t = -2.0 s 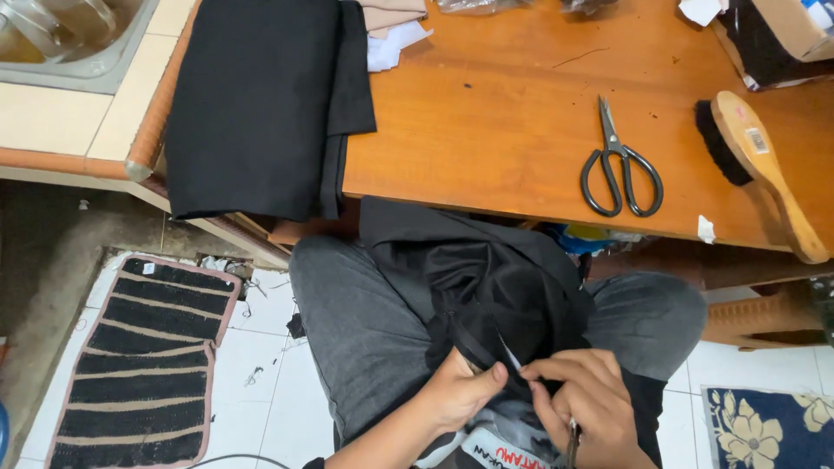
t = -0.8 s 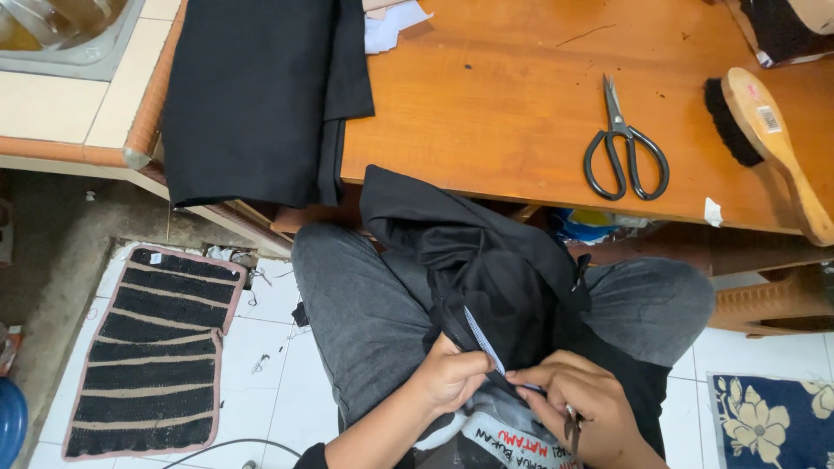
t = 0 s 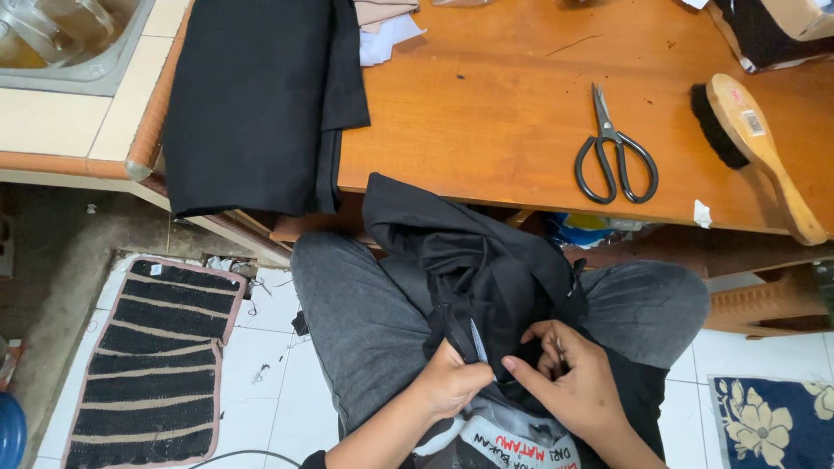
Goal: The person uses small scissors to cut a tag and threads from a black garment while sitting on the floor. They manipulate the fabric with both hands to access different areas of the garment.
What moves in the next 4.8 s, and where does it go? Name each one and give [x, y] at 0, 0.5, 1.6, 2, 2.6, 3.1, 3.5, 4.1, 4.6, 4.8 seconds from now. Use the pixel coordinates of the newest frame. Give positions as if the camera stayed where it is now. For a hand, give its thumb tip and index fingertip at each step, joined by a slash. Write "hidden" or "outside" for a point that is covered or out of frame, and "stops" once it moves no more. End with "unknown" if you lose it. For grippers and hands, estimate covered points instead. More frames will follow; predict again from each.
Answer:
black garment: [493, 289] [492, 292] [501, 298] [508, 300] [650, 326] [586, 331] [589, 322] [593, 316] [591, 319] [585, 316]
small black thread snips: [559, 354] [580, 364] [601, 369] [602, 329] outside [681, 411] [697, 362] [626, 385] [617, 426] [595, 390]
left hand: [504, 367]/[510, 329] [499, 364]/[507, 342] [478, 312]/[489, 293] [529, 356]/[530, 324] outside/[647, 387] [533, 331]/[544, 332] [547, 373]/[557, 338] [543, 377]/[528, 386] [539, 375]/[555, 351] [535, 378]/[543, 349]
right hand: [513, 358]/[546, 365] [534, 352]/[574, 378] [558, 360]/[600, 380] [561, 323]/[592, 340] [733, 371]/[791, 442] [603, 394]/[660, 422] [643, 342]/[668, 367] [559, 374]/[620, 400] [545, 398]/[604, 423] [550, 392]/[574, 393]

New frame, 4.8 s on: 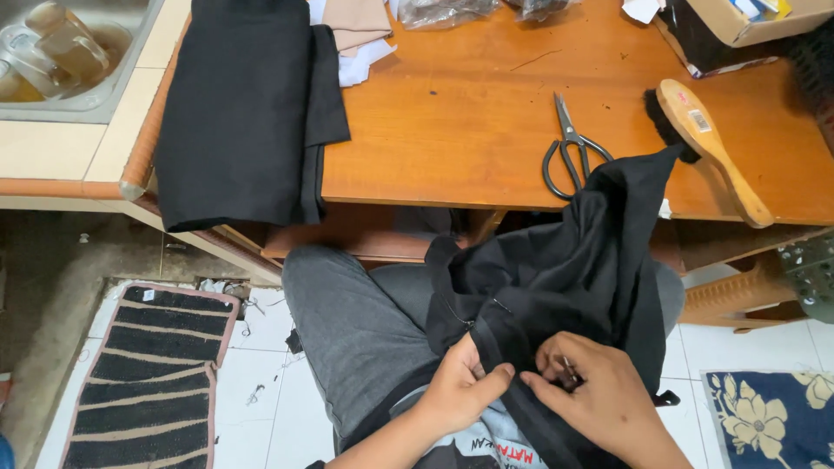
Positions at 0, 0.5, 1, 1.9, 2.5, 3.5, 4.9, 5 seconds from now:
small black thread snips: [568, 371] [587, 368] [618, 367] [602, 356] [609, 354] [682, 343] [578, 365] [563, 374]
left hand: [511, 363]/[518, 336] [499, 360]/[481, 294] [478, 333]/[464, 280] [529, 379]/[518, 396] [501, 389]/[485, 404] [512, 380]/[503, 396] [497, 386]/[485, 398] [497, 386]/[484, 398]
right hand: [527, 377]/[549, 376] [543, 390]/[579, 380] [573, 375]/[619, 371] [546, 350]/[606, 365] [551, 353]/[613, 362] [612, 345]/[641, 362] [539, 350]/[580, 365] [548, 352]/[571, 366]

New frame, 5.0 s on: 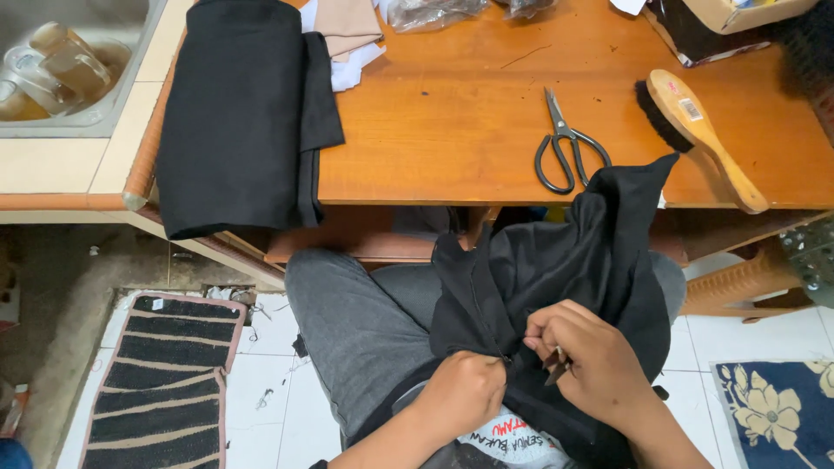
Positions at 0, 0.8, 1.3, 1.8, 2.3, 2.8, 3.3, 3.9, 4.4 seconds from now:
small black thread snips: [556, 365] [591, 343] [543, 341] [537, 336] [587, 326] [573, 322] [553, 337] [570, 326] [583, 325]
right hand: [542, 344]/[564, 357] [563, 347]/[586, 345] [561, 314]/[581, 347] [556, 311]/[580, 349] [599, 315]/[585, 336] [548, 317]/[543, 322] [532, 338]/[531, 322] [547, 318]/[555, 340] [562, 334]/[561, 326]

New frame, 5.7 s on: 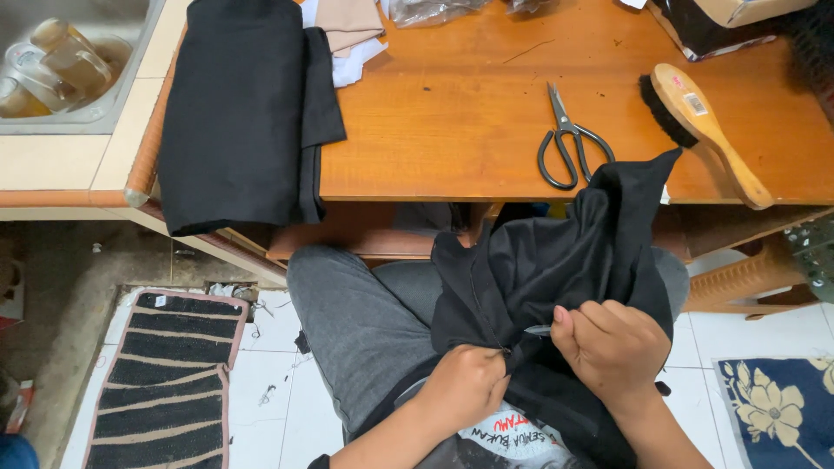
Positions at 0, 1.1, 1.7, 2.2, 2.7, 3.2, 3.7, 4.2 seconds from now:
small black thread snips: [545, 331] [564, 333] [574, 331] [572, 329] [602, 332] [573, 342] [588, 337] [679, 328]
left hand: [505, 368]/[489, 385] [502, 367]/[486, 383] [501, 365]/[484, 383] [503, 366]/[487, 381] [507, 358]/[491, 375] [501, 362]/[487, 376] [499, 363]/[495, 377] [487, 373]/[476, 390]
right hand: [566, 305]/[586, 344] [533, 339]/[532, 324] [541, 326]/[536, 324] [545, 317]/[541, 326] [580, 312]/[582, 348] [531, 337]/[530, 317] [555, 319]/[547, 330] [627, 318]/[611, 338]

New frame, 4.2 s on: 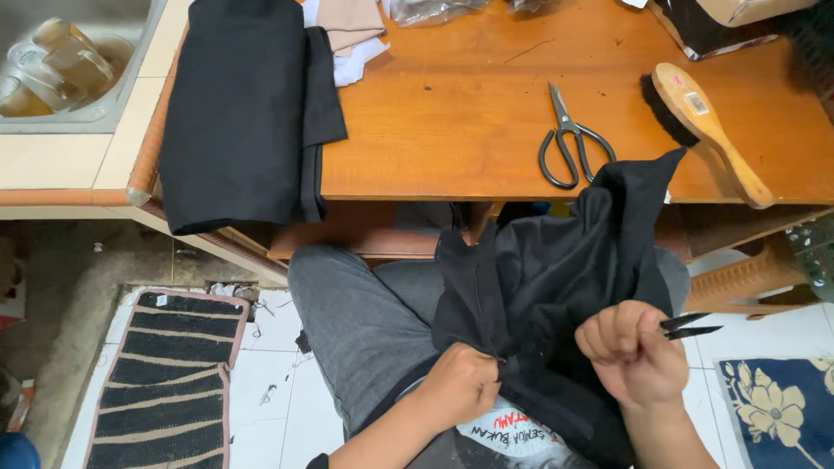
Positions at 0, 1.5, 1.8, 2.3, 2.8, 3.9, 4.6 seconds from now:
black garment: [556, 302] [553, 305] [553, 302] [545, 309] [545, 321] [551, 321] [562, 329]
small black thread snips: [680, 327] [597, 322] [569, 338] [548, 364] [573, 446] [532, 338] [602, 359]
left hand: [488, 372]/[478, 389] [508, 361]/[454, 385] [510, 334]/[493, 326] [462, 337]/[477, 340] [480, 350]/[453, 370] [493, 393]/[504, 410] [500, 342]/[501, 339]
right hand: [628, 318]/[612, 337] [558, 311]/[552, 327] [531, 323]/[531, 334] [542, 354]/[524, 347] [528, 423]/[566, 431] [548, 348]/[501, 318] [587, 332]/[568, 308]

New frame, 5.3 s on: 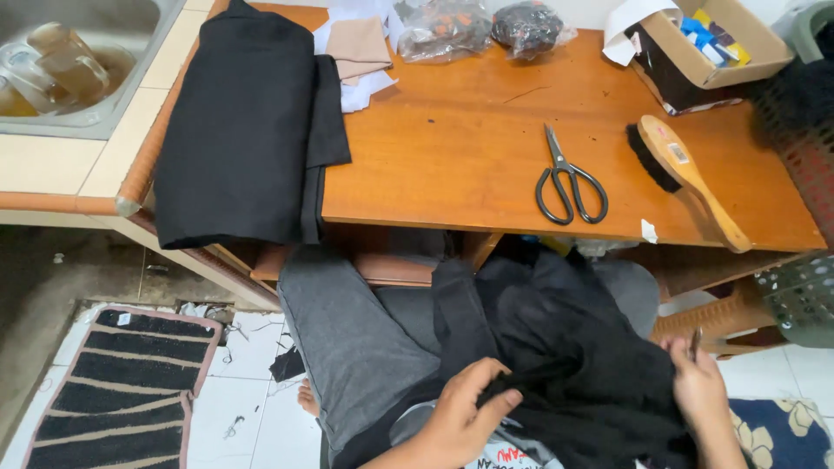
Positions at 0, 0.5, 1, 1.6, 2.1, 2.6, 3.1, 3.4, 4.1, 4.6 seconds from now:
black garment: [567, 358] [603, 387] [570, 359] [563, 370] [556, 359] [550, 358] [540, 362] stops
small black thread snips: [695, 347] [714, 323] [702, 444] [542, 324] [567, 311] [529, 388] [538, 346] [530, 376] [546, 343] [531, 371]
left hand: [511, 386]/[505, 387] [525, 403]/[535, 391] [428, 297]/[462, 303] [483, 364]/[455, 350] [459, 361]/[465, 348] [434, 369]/[455, 361] [418, 374]/[453, 364] [419, 371]/[457, 355] [475, 369]/[458, 339] [466, 351]/[472, 353]
right hand: [673, 335]/[658, 353] [672, 307]/[619, 284] [677, 414]/[667, 419] [501, 337]/[488, 329] [509, 311]/[506, 311] [468, 379]/[467, 358] [495, 348]/[497, 356] [473, 365]/[472, 355] [512, 332]/[511, 344] [487, 390]/[482, 347]

